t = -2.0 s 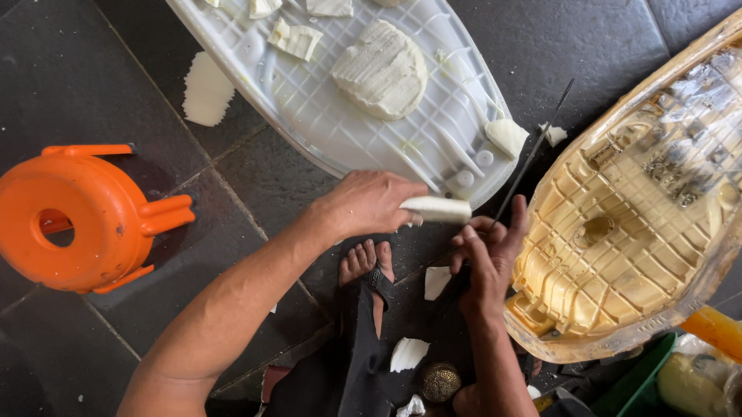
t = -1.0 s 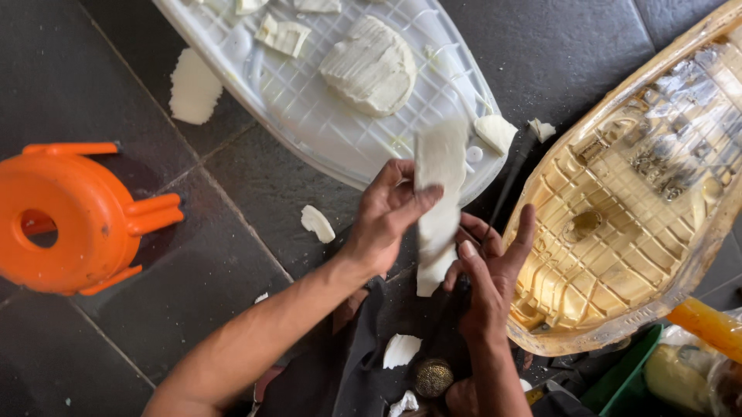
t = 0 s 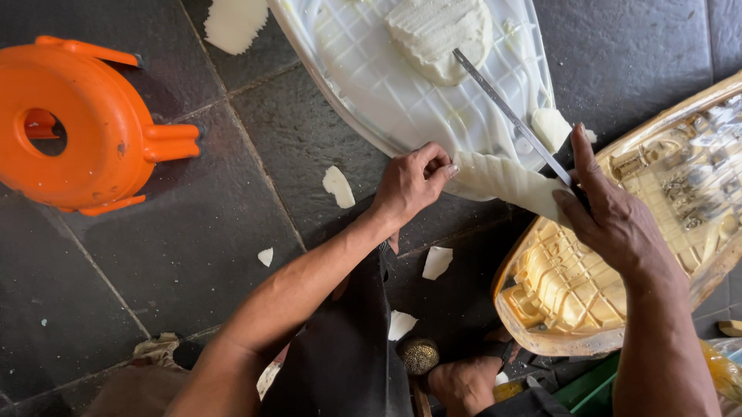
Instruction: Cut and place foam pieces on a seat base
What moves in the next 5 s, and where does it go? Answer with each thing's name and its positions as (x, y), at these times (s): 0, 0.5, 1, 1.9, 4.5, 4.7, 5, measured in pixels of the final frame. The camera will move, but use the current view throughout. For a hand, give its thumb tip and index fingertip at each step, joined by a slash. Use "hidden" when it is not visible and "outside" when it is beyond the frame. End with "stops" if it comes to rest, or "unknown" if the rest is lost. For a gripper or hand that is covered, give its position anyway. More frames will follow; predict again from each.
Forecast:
long knife with black handle: (545, 154) (539, 151) (646, 285) (482, 220) hidden hidden (524, 90)
long white foam strip: (510, 183) (508, 186) (543, 192) (568, 190) hidden hidden hidden
left hand: (454, 168)/(444, 172) (451, 167)/(446, 165) (454, 194)/(489, 182) (486, 180)/(495, 179) (453, 173)/(481, 146) (477, 198)/(523, 175) (313, 155)/(341, 154)
right hand: (560, 194)/(575, 130) (552, 195)/(564, 132) (645, 216)/(684, 161) (472, 266)/(484, 236) unknown

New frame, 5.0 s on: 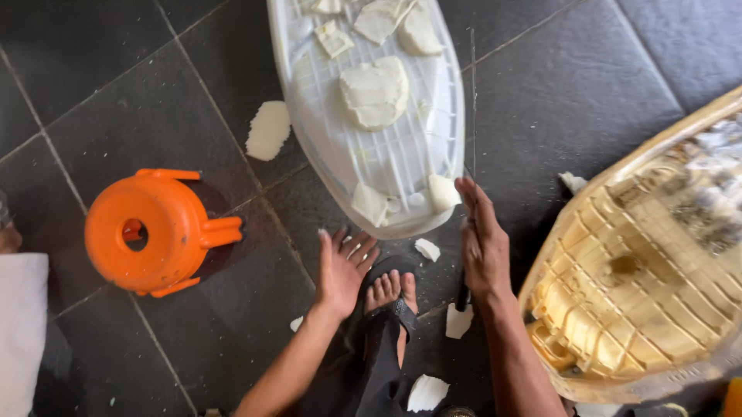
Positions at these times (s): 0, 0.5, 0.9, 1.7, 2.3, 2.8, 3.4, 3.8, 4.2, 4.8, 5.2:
long knife with black handle: (473, 162) (496, 202) (516, 234) (415, 187) (466, 215) (470, 244) (475, 237) (466, 249) (504, 234) (391, 222) (387, 219)
left hand: (322, 232)/(346, 230) (347, 191)/(340, 200) (357, 201)/(338, 191) (345, 208)/(342, 199) (358, 208)/(359, 198) (371, 211)/(376, 192) (382, 209)/(388, 191) (383, 205)/(386, 192) (369, 213)/(368, 194) (346, 205)/(345, 191) (363, 196)/(357, 198)
right hand: (470, 227)/(465, 177) (430, 226)/(436, 172) (461, 244)/(474, 202) (426, 230)/(423, 202) (461, 247)/(476, 210) (466, 280)/(476, 233) (473, 272)/(476, 226) (463, 299)/(471, 252) (488, 277)/(513, 231) (416, 257)/(397, 218) (411, 250)/(394, 220)

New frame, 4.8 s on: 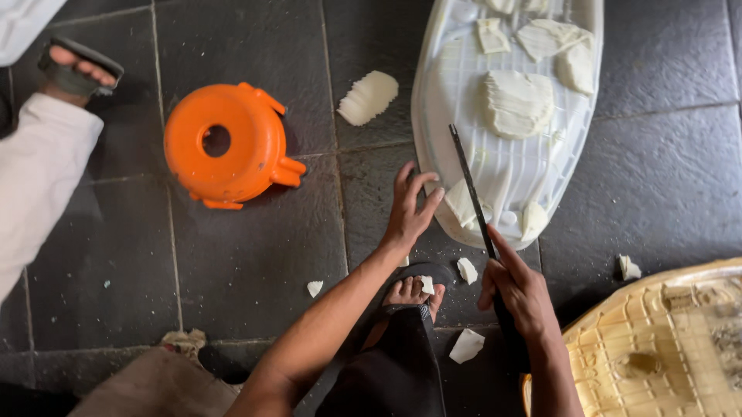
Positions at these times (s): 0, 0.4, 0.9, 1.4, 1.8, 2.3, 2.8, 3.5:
long knife with black handle: (482, 226) (475, 221) (479, 242) (466, 224) (462, 230) (460, 261) (561, 272) (530, 322)
thin white foam sliver: hidden hidden hidden (450, 203) (447, 202) (436, 198) (422, 209) (404, 223)
left hand: (439, 192)/(437, 179) (452, 191)/(444, 190) (449, 190)/(442, 188) (442, 191)/(439, 194) (440, 189)/(436, 191) (429, 191)/(424, 192) (417, 213)/(400, 191) (397, 202)/(398, 206)
right hand: (496, 267)/(489, 224) (491, 259)/(481, 225) (492, 296)/(487, 252) (479, 258)/(468, 222) (471, 264)/(462, 226) (472, 297)/(466, 262) (532, 306)/(564, 277) (561, 281)/(583, 260)

